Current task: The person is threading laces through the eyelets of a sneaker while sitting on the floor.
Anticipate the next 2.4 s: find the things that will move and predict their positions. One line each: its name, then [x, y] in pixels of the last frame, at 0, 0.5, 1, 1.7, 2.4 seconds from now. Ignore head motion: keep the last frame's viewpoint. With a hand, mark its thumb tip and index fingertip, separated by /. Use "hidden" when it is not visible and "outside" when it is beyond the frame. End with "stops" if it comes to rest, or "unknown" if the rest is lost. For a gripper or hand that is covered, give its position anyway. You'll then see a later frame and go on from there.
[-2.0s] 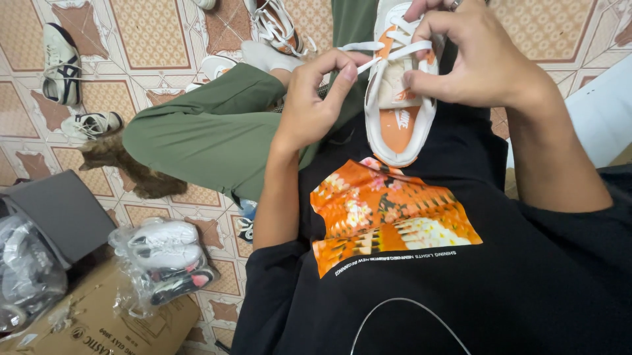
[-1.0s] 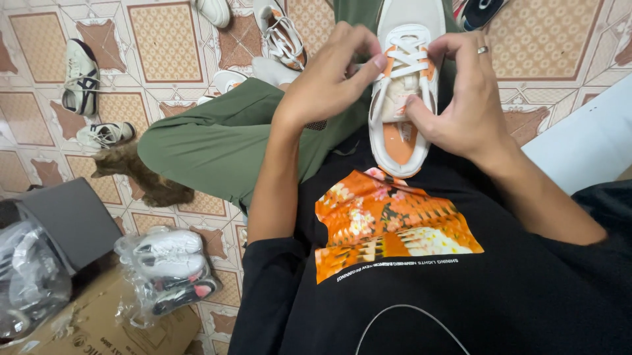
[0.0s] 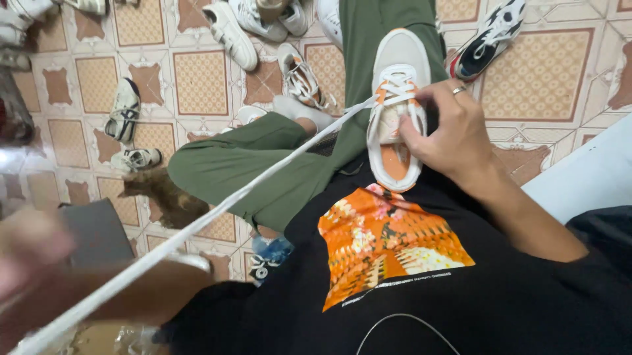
white and orange sneaker: [398, 108] [394, 104] [397, 106] [391, 111] [385, 117]
white shoelace: [296, 154] [301, 155] [306, 155] [393, 94] [382, 98]
right hand: [403, 117]/[418, 98] [403, 117]/[416, 104] [406, 115]/[418, 102] [412, 119]/[412, 101] [414, 121]/[405, 106]

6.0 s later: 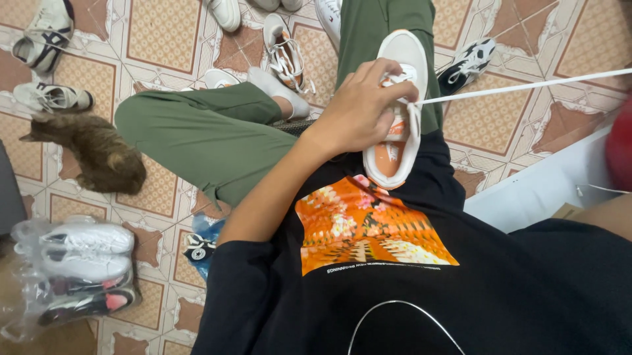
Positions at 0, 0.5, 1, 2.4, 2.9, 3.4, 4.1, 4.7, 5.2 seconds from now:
white and orange sneaker: [399, 108] [398, 105] [399, 102] [408, 90] [407, 91] [412, 90] [402, 89] [406, 95] [407, 99]
white shoelace: hidden hidden [428, 95] [410, 69] [407, 71] [410, 69] [395, 84] [399, 91] [397, 83]
left hand: [383, 111]/[410, 100] [394, 115]/[380, 63] [385, 119]/[375, 102] [374, 114]/[378, 96] [374, 112]/[379, 92] [377, 111]/[382, 90] [400, 128]/[398, 100] [392, 132]/[395, 95] [390, 127]/[391, 89]

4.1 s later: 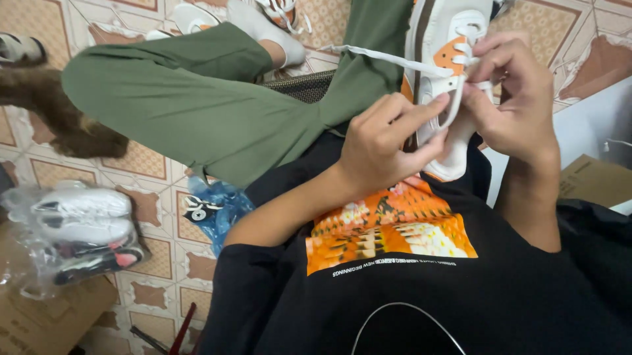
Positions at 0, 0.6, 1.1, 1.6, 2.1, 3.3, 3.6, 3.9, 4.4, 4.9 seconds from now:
white and orange sneaker: [446, 77] [450, 84] [454, 93] [461, 97] [464, 93] [476, 93] [478, 93] [477, 94] [479, 93] [472, 89]
white shoelace: [434, 65] [439, 76] [442, 69] [459, 70] [447, 77] [386, 76] [384, 75] [386, 75] [385, 75] [372, 60]
left hand: [440, 130]/[445, 98] [427, 134]/[440, 89] [427, 128]/[436, 82] [437, 93]/[444, 86] [415, 83]/[419, 79] [80, 53]/[83, 58] [80, 63]/[81, 66] [75, 55]/[78, 60] [27, 60]/[27, 68] [145, 91]/[139, 70]
right hand: [470, 90]/[479, 82] [465, 99]/[483, 102] [454, 93]/[481, 97] [458, 93]/[468, 87] [469, 92]/[475, 76] [480, 86]/[501, 72] [471, 86]/[499, 75] [482, 89]/[502, 74] [492, 85]/[517, 64] [476, 99]/[518, 76]

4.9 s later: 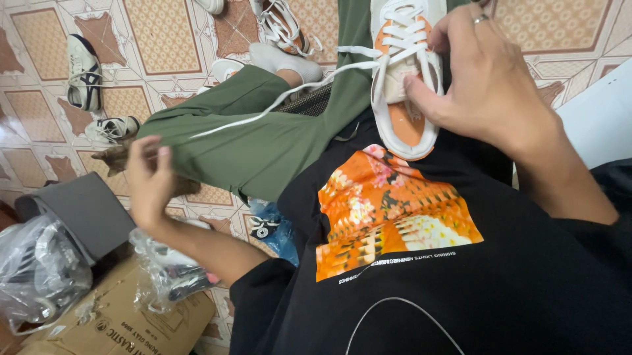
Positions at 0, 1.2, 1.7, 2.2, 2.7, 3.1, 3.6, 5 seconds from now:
white and orange sneaker: [406, 69] [390, 73] [392, 81] [391, 78] [402, 83] [398, 86] [391, 84] [387, 87]
white shoelace: [341, 69] [336, 136] [329, 138] [322, 140] [377, 68] [384, 60] [379, 58] [372, 54]
left hand: [166, 153]/[159, 140] outside/[215, 328] unknown
right hand: [414, 77]/[442, 43] [414, 84]/[424, 63] [410, 80]/[418, 72] [424, 75]/[422, 56] [433, 69]/[420, 53] [427, 62]/[414, 51] [426, 58]/[414, 48] [404, 50]/[404, 53]

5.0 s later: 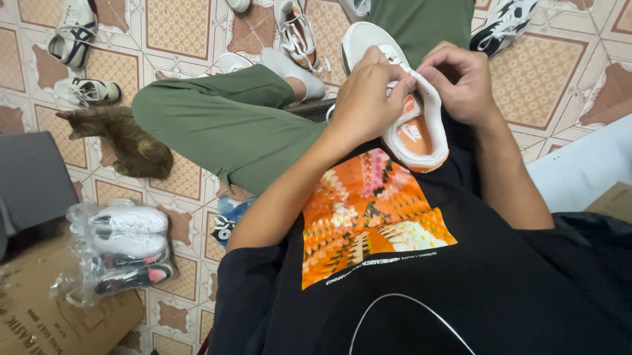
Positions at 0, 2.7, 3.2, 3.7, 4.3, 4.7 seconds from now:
white and orange sneaker: [403, 99] [417, 84] [420, 86] [409, 78] [415, 72] [418, 75]
white shoelace: [397, 67] hidden hidden [450, 64] [409, 67] [412, 68]
left hand: [409, 82]/[405, 85] [404, 99]/[439, 65] [407, 98]/[433, 69] [404, 112]/[387, 90] [394, 103]/[390, 90] [388, 103]/[391, 83]

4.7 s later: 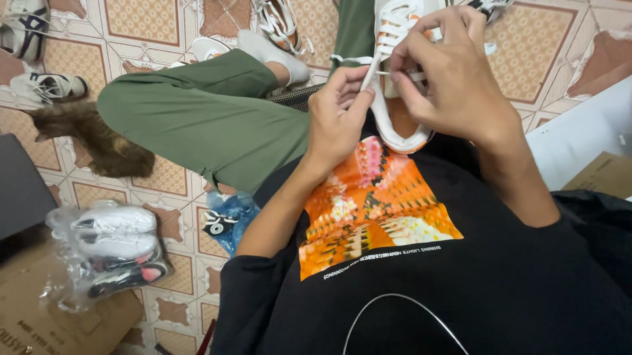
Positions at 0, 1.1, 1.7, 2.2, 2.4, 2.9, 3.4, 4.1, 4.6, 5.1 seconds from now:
white and orange sneaker: [400, 64] [411, 67] [406, 72] [420, 71] [421, 70] [426, 75] [428, 79] [424, 74] [426, 71] [414, 68]
white shoelace: [393, 57] [404, 56] [392, 68] [361, 82] [366, 82] [397, 75] [421, 71] [408, 77] [410, 75] [407, 63]
left hand: [369, 94]/[372, 73] [397, 100]/[393, 71] [366, 80]/[368, 72] [203, 96]/[204, 97] [190, 108]/[189, 111] [315, 88]/[286, 44] [401, 90]/[399, 84] [358, 100]/[359, 104] [338, 117]/[337, 119] [371, 66]/[370, 59]
right hand: [402, 76]/[402, 68] [418, 73]/[428, 70] [422, 75]/[419, 65] [439, 64]/[439, 52] [442, 65]/[443, 48] [445, 68]/[445, 43] [448, 83]/[451, 33] [443, 64]/[452, 42] [446, 64]/[465, 43] [436, 94]/[455, 68]

